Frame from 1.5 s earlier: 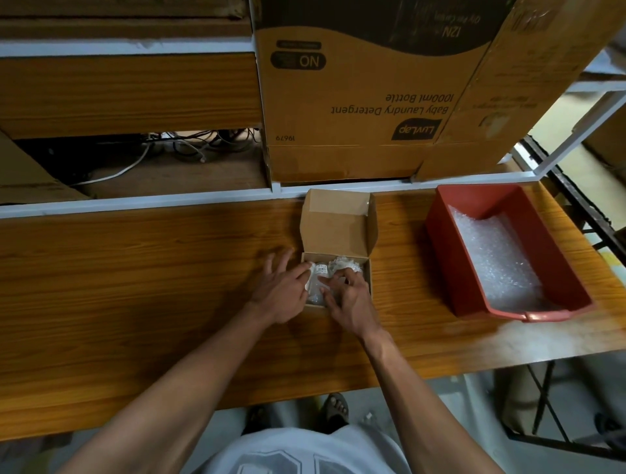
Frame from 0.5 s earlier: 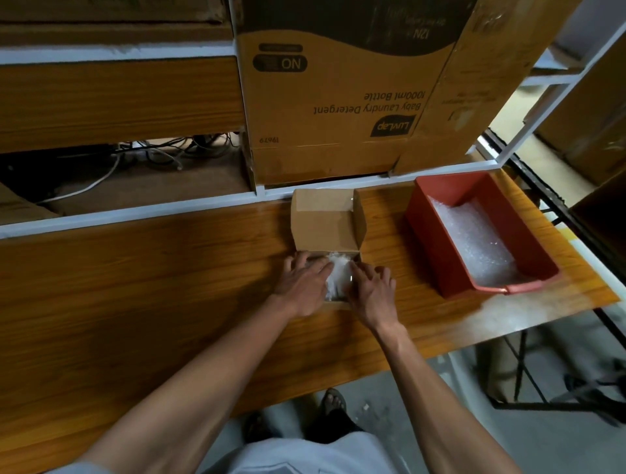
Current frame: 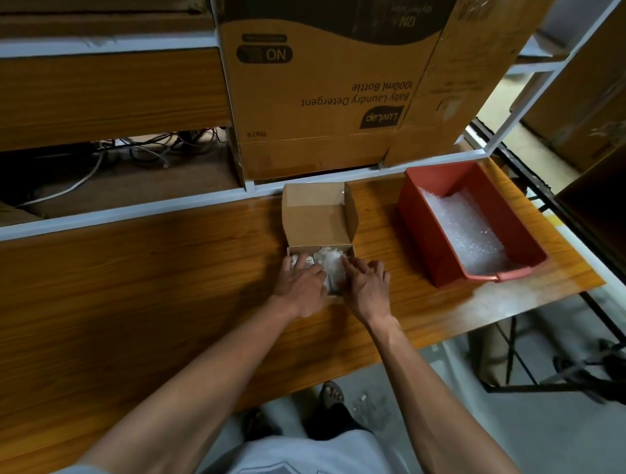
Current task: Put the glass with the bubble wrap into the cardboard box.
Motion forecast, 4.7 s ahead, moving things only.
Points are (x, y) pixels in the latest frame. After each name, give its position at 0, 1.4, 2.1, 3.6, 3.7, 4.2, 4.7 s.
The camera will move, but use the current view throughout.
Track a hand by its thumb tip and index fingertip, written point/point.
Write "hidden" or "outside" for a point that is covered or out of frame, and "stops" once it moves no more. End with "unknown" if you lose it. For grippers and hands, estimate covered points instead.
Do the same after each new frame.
bubble wrap sheet: (465, 229) (465, 229) (465, 229) (474, 215) (480, 215) stops
left hand: (326, 286)/(321, 278) (332, 287)/(323, 285) (351, 254)/(351, 243) (473, 205)/(449, 193) (483, 202)/(457, 191) (470, 208)/(460, 202) (473, 207)/(452, 190)
right hand: (343, 284)/(347, 257) (343, 285)/(347, 257) (372, 275)/(363, 253) (472, 236)/(487, 242) (474, 235)/(491, 241) (505, 207)/(495, 199) (507, 197)/(505, 212)

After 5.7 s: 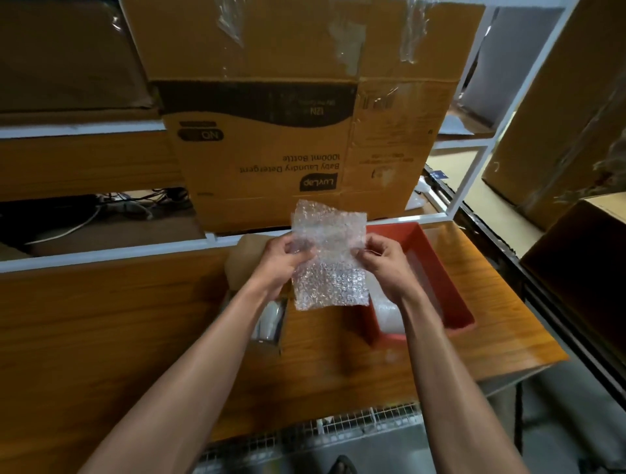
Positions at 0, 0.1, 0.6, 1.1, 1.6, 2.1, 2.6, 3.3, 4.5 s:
bubble wrap sheet: (330, 256) (320, 267) (294, 269) (289, 251) (292, 245) (291, 251) (286, 258) (255, 298) (264, 318)
left hand: (316, 251)/(314, 242) (304, 259)/(304, 247) (262, 241)/(281, 249) (271, 236)/(269, 226) (285, 239)/(285, 232) (294, 240)/(290, 230) (289, 246)/(286, 235) (251, 281)/(247, 270) (259, 328)/(273, 305)
right hand: (350, 252)/(351, 252) (342, 255)/(342, 252) (331, 244)/(317, 249) (314, 237)/(318, 228) (306, 230)/(307, 227) (304, 236)/(303, 229) (297, 241)/(295, 234) (288, 283)/(278, 279) (283, 310)/(286, 312)

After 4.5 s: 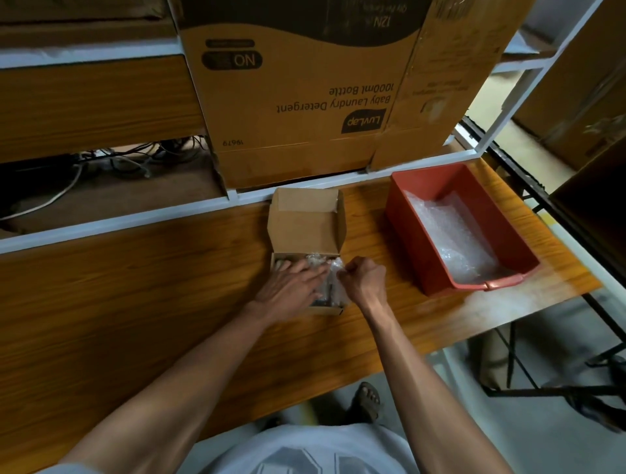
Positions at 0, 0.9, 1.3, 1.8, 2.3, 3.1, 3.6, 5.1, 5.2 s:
left hand: (322, 291)/(330, 266) (312, 290)/(320, 266) (312, 290)/(320, 266) (311, 291)/(320, 266) (310, 291)/(320, 267) (309, 292)/(319, 268) (309, 292)/(318, 266) (329, 297)/(326, 258) (326, 291)/(325, 258)
right hand: (343, 270)/(345, 272) (337, 282)/(339, 281) (335, 293)/(340, 272) (330, 285)/(336, 268) (327, 284)/(331, 275) (331, 296)/(339, 292) (337, 287)/(335, 270) (334, 292)/(335, 265) (335, 295)/(336, 266)

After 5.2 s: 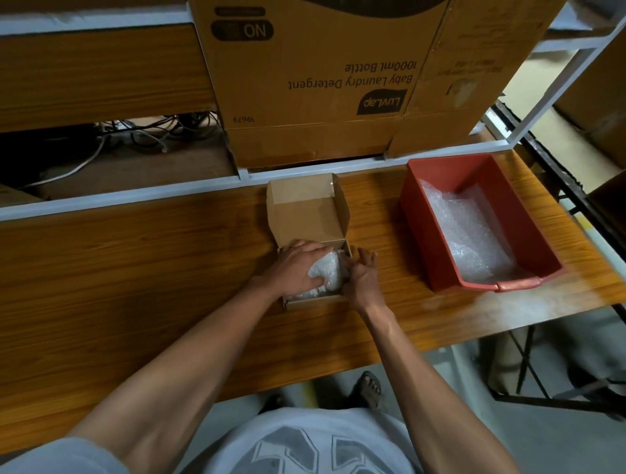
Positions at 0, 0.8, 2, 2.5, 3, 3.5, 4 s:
bubble wrap sheet: (469, 233) (469, 233) (469, 233) (469, 233) (469, 233) (468, 224) (459, 224)
left hand: (327, 278)/(330, 244) (335, 273)/(330, 253) (294, 285)/(287, 280) (284, 286)/(286, 293) (365, 249)/(369, 243) (467, 218)/(464, 203) (451, 218)/(449, 197)
right hand: (337, 282)/(341, 253) (338, 274)/(343, 251) (356, 272)/(357, 266) (351, 269)/(355, 264) (405, 241)/(401, 228) (469, 240)/(477, 233) (472, 242)/(485, 222)

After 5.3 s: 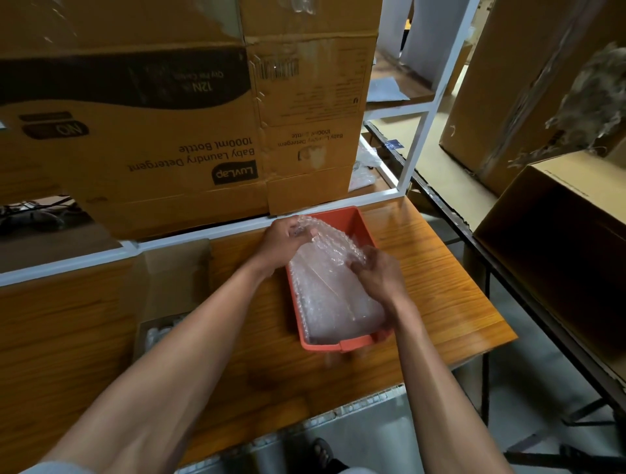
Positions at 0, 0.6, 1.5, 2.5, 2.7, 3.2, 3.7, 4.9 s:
bubble wrap sheet: (328, 244) (336, 230) (320, 264) (299, 263) (273, 269) (222, 265) (181, 267) (168, 255)
left hand: (320, 230)/(315, 224) (308, 222)/(310, 214) (292, 259)/(282, 255) (283, 240)/(286, 239) (253, 238)/(259, 235) (201, 230)/(205, 226) (166, 235)/(173, 231) (150, 246)/(154, 215)
right hand: (348, 257)/(353, 260) (372, 232)/(371, 231) (361, 295)/(361, 278) (299, 255)/(296, 255) (280, 249)/(282, 251) (227, 239)/(246, 205) (197, 240)/(202, 237) (184, 225)/(208, 226)

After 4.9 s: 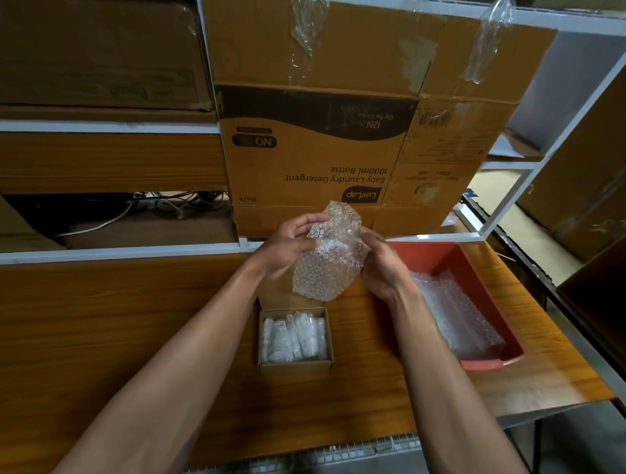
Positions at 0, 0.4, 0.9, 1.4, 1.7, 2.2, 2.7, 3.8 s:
bubble wrap sheet: (331, 254) (326, 268) (329, 271) (336, 269) (334, 274) (334, 276) (334, 268) (304, 281)
left hand: (321, 244)/(329, 219) (323, 250)/(326, 232) (328, 251)/(324, 248) (321, 248)/(323, 244) (331, 254)/(331, 246) (331, 245)/(331, 239) (312, 244)/(322, 237) (295, 278)/(298, 269)
right hand: (352, 231)/(352, 236) (345, 247)/(362, 219) (344, 261)/(348, 250) (350, 241)/(355, 256) (340, 245)/(342, 251) (327, 255)/(332, 243) (347, 288)/(351, 260) (312, 280)/(307, 289)

